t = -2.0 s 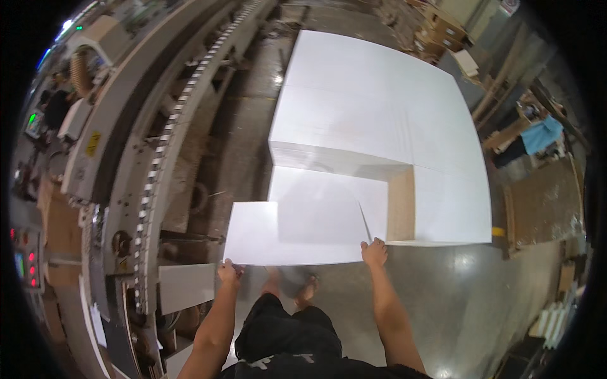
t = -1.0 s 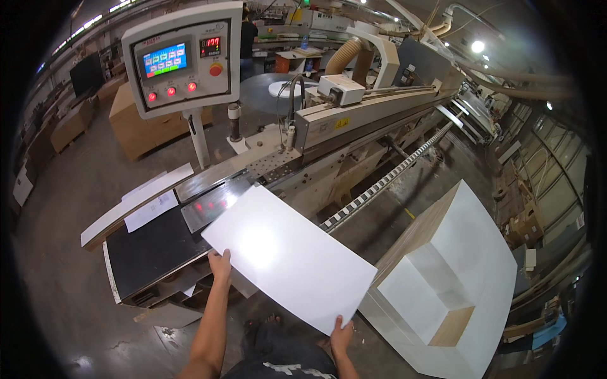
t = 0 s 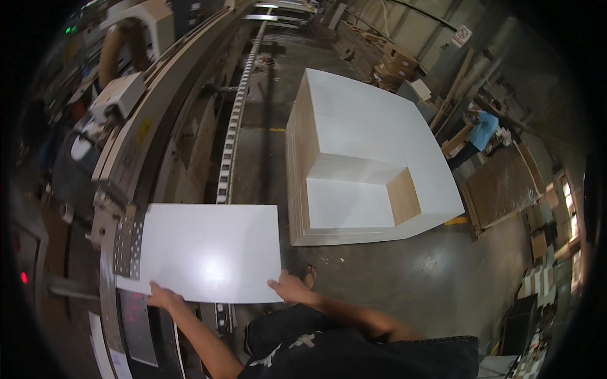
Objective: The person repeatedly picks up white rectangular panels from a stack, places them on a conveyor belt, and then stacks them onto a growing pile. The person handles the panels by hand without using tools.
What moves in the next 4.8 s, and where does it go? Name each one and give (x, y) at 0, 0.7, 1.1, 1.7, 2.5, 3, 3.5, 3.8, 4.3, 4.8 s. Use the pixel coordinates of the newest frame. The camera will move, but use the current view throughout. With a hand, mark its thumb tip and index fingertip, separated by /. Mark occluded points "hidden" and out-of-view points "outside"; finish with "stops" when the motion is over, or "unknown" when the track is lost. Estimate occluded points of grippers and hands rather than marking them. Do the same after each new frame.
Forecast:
white rectangular panel: (204, 253) (244, 64) stops
white rectangular panel: (349, 204) (349, 204) (349, 209) (345, 225) (283, 266) (221, 289) (207, 283) (206, 278) (206, 250) (180, 213)
left hand: (152, 280)/(151, 284) (289, 191)/(280, 183) (313, 227)/(297, 224) (312, 257)/(308, 261) (232, 303)/(223, 301) (187, 331)/(176, 325) (164, 315)/(158, 321) (159, 304)/(154, 310) (151, 264)/(152, 272) (137, 227)/(136, 241)
right hand: (268, 281)/(283, 281) (342, 247)/(342, 249) (402, 319)/(400, 324) (398, 297)/(395, 303) (359, 250)/(352, 255) (301, 292)/(299, 285) (278, 301)/(279, 290) (270, 286)/(284, 279) (262, 247)/(274, 246) (258, 205)/(265, 209)

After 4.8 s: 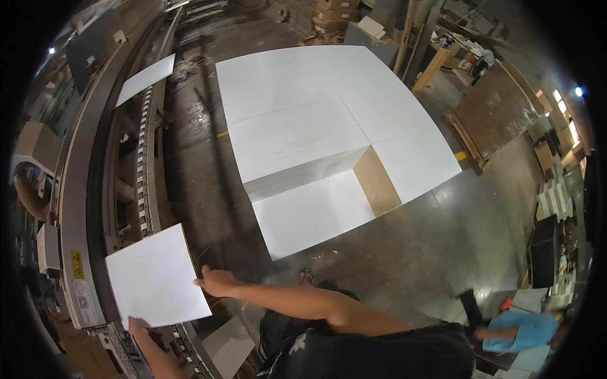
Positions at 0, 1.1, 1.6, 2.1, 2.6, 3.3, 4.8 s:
white rectangular panel: (156, 279) (153, 209) (153, 209) (153, 209) hidden hidden hidden
small stack of white panels: (313, 213) (317, 216) (316, 225) (319, 228) (311, 239) (293, 246) outside
left hand: (127, 315)/(133, 324) (290, 248)/(282, 255) (290, 262)/(285, 268) (279, 261)/(275, 265) (257, 274)/(258, 277) (243, 263)/(248, 268) outside
right hand: (197, 280)/(209, 274) (416, 322)/(419, 327) (409, 292)/(413, 296) (372, 221)/(380, 220) (368, 206)/(369, 217) (361, 219)/(361, 224) outside

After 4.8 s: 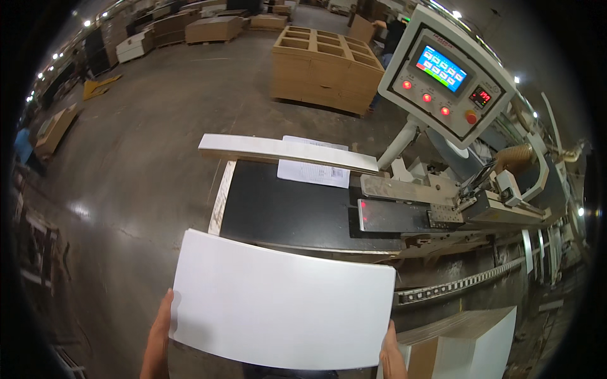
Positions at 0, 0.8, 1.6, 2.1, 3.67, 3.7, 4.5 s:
small stack of white panels: (283, 305) (264, 219) (264, 203) stops
white rectangular panel: hidden hidden (290, 301) (446, 342) (498, 264) (496, 267) (527, 265)
white rectangular panel: hidden hidden hidden (256, 198) (256, 198) (256, 198) (266, 208)
left hand: (169, 289)/(184, 288) (179, 196)/(193, 204) (220, 276)/(203, 267) (318, 295)/(304, 276) (415, 264)/(413, 248) (419, 265)/(417, 249) (339, 264)/(311, 264)
right hand: (390, 318)/(374, 317) (360, 236)/(346, 248) (355, 293)/(353, 297) (394, 352)/(387, 353) (432, 326)/(428, 330) (434, 325)/(428, 330) (424, 304)/(427, 301)

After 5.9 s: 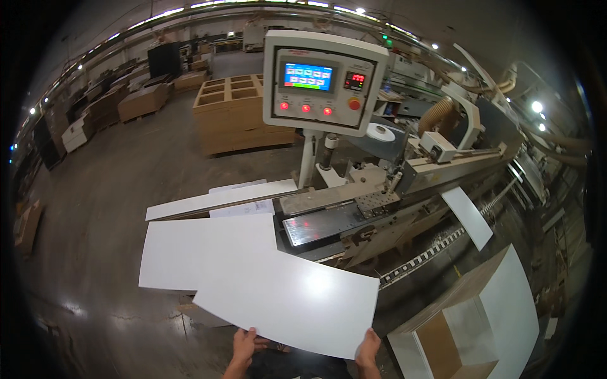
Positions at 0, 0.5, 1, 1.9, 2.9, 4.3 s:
white rectangular panel: (289, 298) (345, 287) (345, 275) (372, 269) (490, 195) (490, 195)
white rectangular panel: (199, 248) (199, 248) (199, 248) (199, 248) (199, 248) (216, 281)
left hand: (253, 328)/(255, 328) (307, 293)/(304, 298) (309, 279)/(305, 277) (349, 266)/(341, 262) (295, 279)/(280, 268) (258, 325)/(259, 328)
right hand: (370, 330)/(362, 329) (385, 349)/(380, 347) (365, 336)/(366, 336) (401, 317)/(402, 323) (430, 309)/(433, 310) (286, 296)/(282, 296)

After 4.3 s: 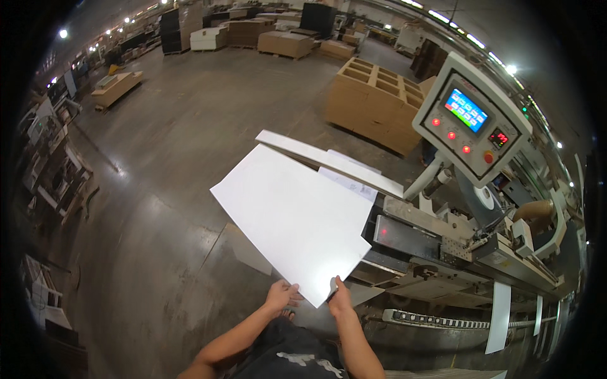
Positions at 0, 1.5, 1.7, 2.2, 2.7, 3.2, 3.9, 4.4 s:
white rectangular panel: (289, 226) (407, 296) (413, 287) (429, 272) (471, 278) (491, 310) (509, 305) (509, 305)
left hand: (297, 285)/(295, 287) (358, 291)/(354, 282) (363, 282)/(361, 278) (369, 278)/(366, 280) (397, 284)/(395, 286) (414, 283)/(411, 286) (339, 265)/(323, 252) (338, 267)/(315, 250)
right hand: (338, 277)/(331, 275) (370, 370)/(368, 369) (373, 360)/(374, 360) (377, 359)/(378, 361) (403, 358)/(399, 363) (418, 354)/(415, 358) (413, 355)/(406, 355) (397, 304)/(390, 306)

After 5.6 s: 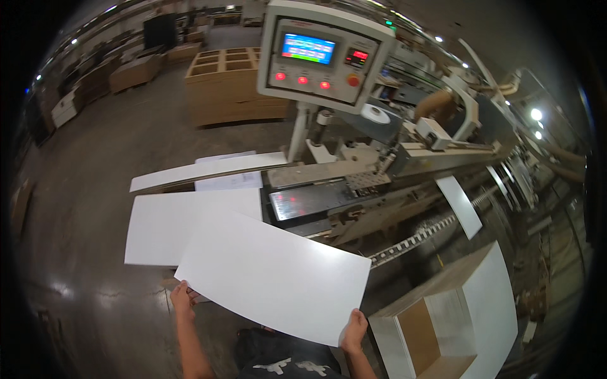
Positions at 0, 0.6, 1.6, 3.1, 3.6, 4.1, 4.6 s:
white rectangular panel: (275, 277) (344, 269) (360, 230) (445, 218) stops
white rectangular panel: (180, 224) (180, 224) (180, 224) (180, 224) (194, 231) (199, 245) (241, 275)
left hand: (184, 281)/(189, 283) (295, 267)/(294, 273) (311, 258)/(309, 265) (253, 256)/(226, 262) (262, 268)/(233, 264) (243, 294)/(242, 296) (174, 288)/(176, 289)
right hand: (356, 311)/(349, 311) (367, 337)/(368, 335) (368, 317)/(371, 318) (420, 278)/(414, 279) (364, 266)/(362, 269) (275, 277)/(274, 281) (316, 289)/(313, 295)

